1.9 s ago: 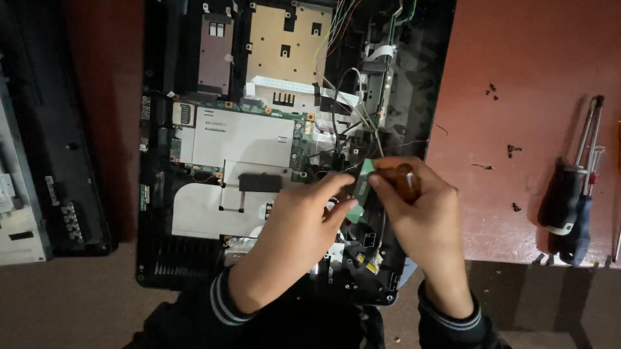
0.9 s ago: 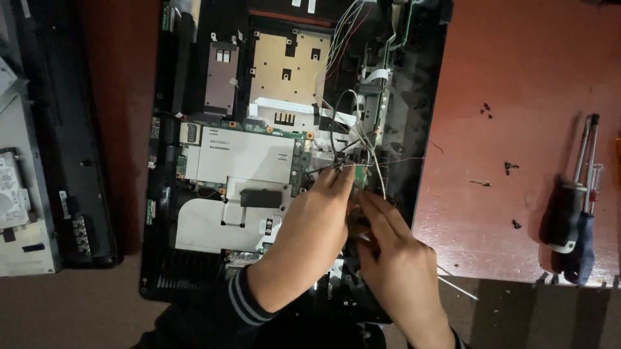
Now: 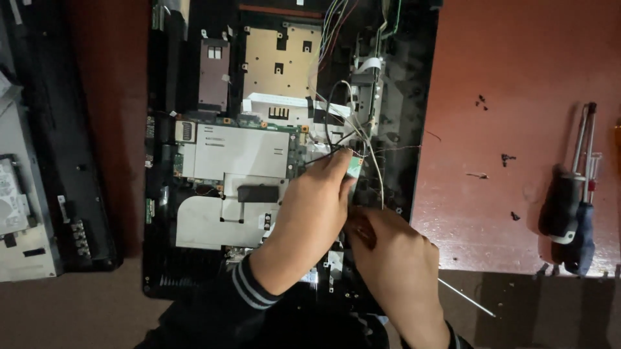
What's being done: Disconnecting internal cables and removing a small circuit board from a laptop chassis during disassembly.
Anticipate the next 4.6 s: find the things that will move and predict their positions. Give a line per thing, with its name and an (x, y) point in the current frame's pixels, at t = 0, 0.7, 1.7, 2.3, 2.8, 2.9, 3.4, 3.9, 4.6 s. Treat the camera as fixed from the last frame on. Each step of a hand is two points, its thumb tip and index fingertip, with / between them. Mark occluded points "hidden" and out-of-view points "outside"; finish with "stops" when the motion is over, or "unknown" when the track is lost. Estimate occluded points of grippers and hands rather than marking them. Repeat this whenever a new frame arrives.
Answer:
narrow green circuit board: (352, 179) (353, 184) (372, 234) (371, 246) (349, 267) (344, 276) (348, 269) (353, 269) (365, 247)
orange-handled screwdriver: (365, 231) (356, 227) (422, 300) (435, 317) (401, 336) (391, 341) (394, 328) (393, 295) (401, 262)
left hand: (350, 182)/(350, 155) (350, 179)/(351, 156) (364, 216)/(373, 189) (358, 236)/(367, 201) (343, 265)/(338, 227) (334, 268)/(330, 239) (346, 261)/(341, 220) (354, 264)/(352, 241) (354, 269)/(346, 225)
right hand: (353, 227)/(358, 221) (340, 226)/(360, 226) (370, 275)/(395, 260) (373, 293)/(392, 273) (354, 314)/(363, 293) (348, 316)/(356, 300) (346, 319)/(369, 267) (349, 317)/(367, 230) (361, 286)/(374, 209)

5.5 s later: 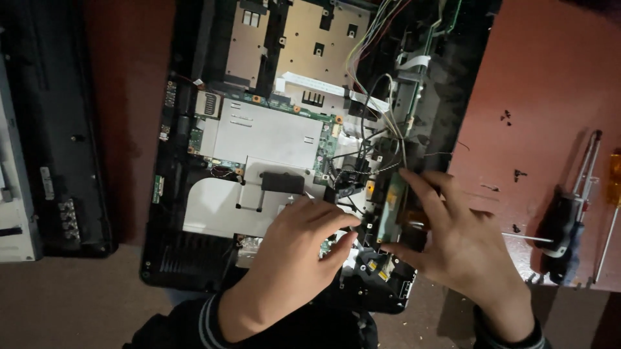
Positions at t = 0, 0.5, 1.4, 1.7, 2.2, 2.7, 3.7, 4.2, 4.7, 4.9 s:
narrow green circuit board: (390, 208) (385, 208) (382, 203) (398, 225) (394, 246) (405, 251) (383, 199) (381, 195) stops
orange-handled screwdriver: (419, 221) (413, 214) (409, 207) (433, 233) (457, 275) (454, 262) (421, 209) (410, 207) (413, 218) (410, 213)
left hand: (354, 238)/(357, 221) (366, 238)/(372, 221) (359, 242)/(366, 222) (379, 248)/(378, 215) (390, 260)/(378, 248) (410, 283)/(393, 269) (372, 229)/(373, 214) (370, 224)/(384, 174) (368, 213)/(385, 171) (365, 215)/(386, 172)
right hand: (385, 246)/(405, 172) (384, 247)/(394, 167) (378, 242)/(397, 163) (403, 268)/(401, 185) (415, 277)/(419, 240) (415, 247)/(408, 243) (393, 195)/(399, 199) (388, 194)/(394, 188) (387, 213)/(391, 183) (383, 216)/(392, 182)

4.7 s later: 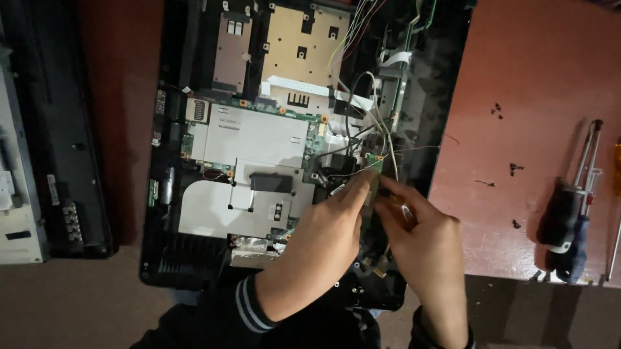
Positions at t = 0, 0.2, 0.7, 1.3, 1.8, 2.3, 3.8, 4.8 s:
narrow green circuit board: (370, 192) (369, 192) (371, 188) (376, 188) (373, 200) (380, 192) (400, 227) (374, 196)
orange-handled screwdriver: (406, 214) (402, 210) (405, 207) (416, 204) (394, 235) (428, 234) (438, 249) (404, 209)
left hand: (360, 211)/(375, 169) (357, 213)/(375, 170) (361, 218)/(377, 169) (380, 219)/(379, 176) (372, 219)/(384, 183) (380, 221)/(387, 165) (402, 244)/(419, 195) (353, 200)/(370, 159)
right hand: (379, 210)/(383, 181) (375, 213)/(383, 179) (378, 207)/(380, 177) (393, 199)/(380, 184) (394, 239)/(383, 207) (401, 234)/(397, 227) (402, 246)/(400, 220) (380, 204)/(384, 189)

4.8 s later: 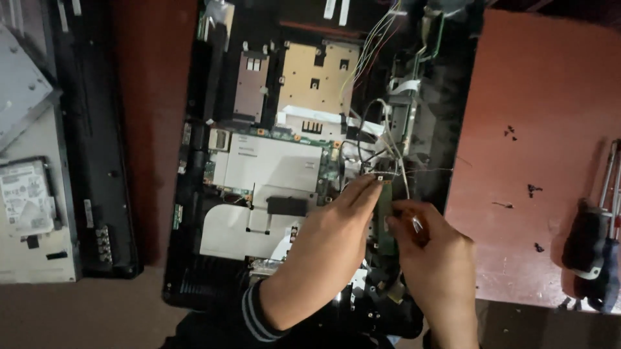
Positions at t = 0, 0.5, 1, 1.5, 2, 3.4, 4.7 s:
narrow green circuit board: (385, 215) (384, 207) (384, 205) (384, 207) (388, 203) (383, 202) hidden
orange-handled screwdriver: (416, 228) (418, 226) (416, 228) (417, 224) (417, 225) (410, 224) (404, 202)
thin twisted cable: (383, 172) (383, 172) (383, 172) (383, 172) (383, 172) (383, 172) (374, 188)
left hand: (364, 219)/(380, 179) (357, 217)/(378, 188) (359, 216)/(378, 184) (361, 216)/(385, 187) (369, 220)/(385, 185) (358, 241)/(378, 208) (350, 226)/(357, 205)
right hand: (392, 223)/(396, 208) (388, 215)/(393, 211) (384, 221)/(393, 206) (390, 220)/(394, 209) (393, 219)/(393, 207) (386, 220)/(390, 198) (373, 200)/(385, 197)

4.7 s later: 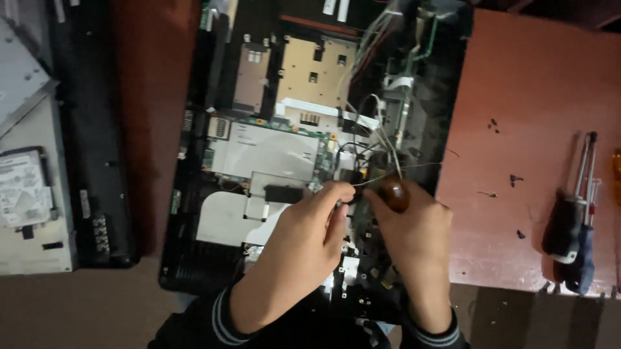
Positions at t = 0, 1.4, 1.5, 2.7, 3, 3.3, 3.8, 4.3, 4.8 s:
narrow green circuit board: hidden (396, 249) (400, 251) (388, 235) (396, 237) (405, 237) (418, 235) (426, 243) (431, 245)
orange-handled screwdriver: (397, 196) (433, 230) (439, 231) (433, 245) (431, 242) (436, 238) (455, 246) (473, 251) (480, 252)
thin twisted cable: (369, 181) (374, 199) (372, 192) (379, 186) (379, 188) (375, 192) (388, 207) stops
left hand: (346, 215)/(353, 195) (357, 220)/(360, 220) (354, 211)/(360, 213) (359, 214)/(368, 195) (343, 212)/(364, 200) (351, 212)/(360, 196) (400, 280)/(400, 253) (384, 261)/(400, 245) (386, 272)/(399, 263)
right hand: (367, 194)/(379, 192) (404, 234)/(400, 220) (410, 240)/(406, 212) (400, 243)/(390, 227) (403, 242)/(390, 232) (410, 243)/(393, 235) (416, 248)/(423, 251) (438, 242)/(449, 262) (443, 244)/(437, 239)

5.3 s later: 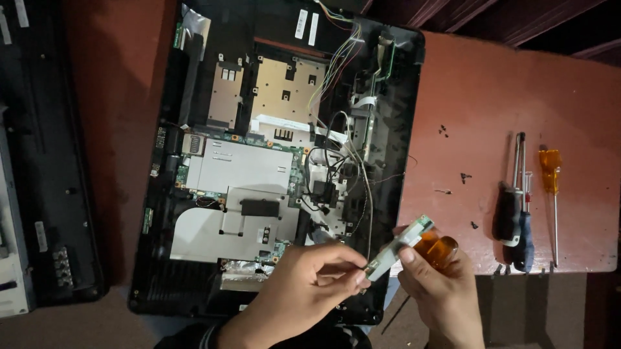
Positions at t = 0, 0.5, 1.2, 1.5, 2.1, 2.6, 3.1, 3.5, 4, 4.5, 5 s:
narrow green circuit board: (398, 248) (371, 230) (372, 240) (364, 232) (353, 220) (348, 219) (350, 212) stops
orange-handled screwdriver: (440, 255) (407, 233) (409, 239) (400, 229) (382, 220) (380, 214) (387, 213) (384, 215) (382, 212) (381, 217) (375, 219)
thin twisted cable: (363, 213) (363, 213) (354, 221) (351, 200) (343, 190) (338, 188) (336, 191) (342, 186) (351, 178) (357, 177) (353, 173)
left hand: (367, 279)/(370, 275) (303, 244)/(311, 227) (344, 237)/(335, 240) (329, 221)/(328, 223) (322, 206)/(323, 207) (319, 203)/(319, 202) (320, 202)/(318, 204) (318, 201)/(327, 190) (315, 203)/(327, 191) (342, 196)/(334, 188) (345, 196)/(341, 184)
right hand: (403, 249)/(397, 233) (380, 227)/(383, 234) (383, 234)/(377, 231) (369, 223)/(365, 229) (360, 220)/(366, 208) (354, 216)/(360, 193) (358, 212)/(363, 192) (356, 212)/(364, 192) (355, 210)/(362, 198) stops

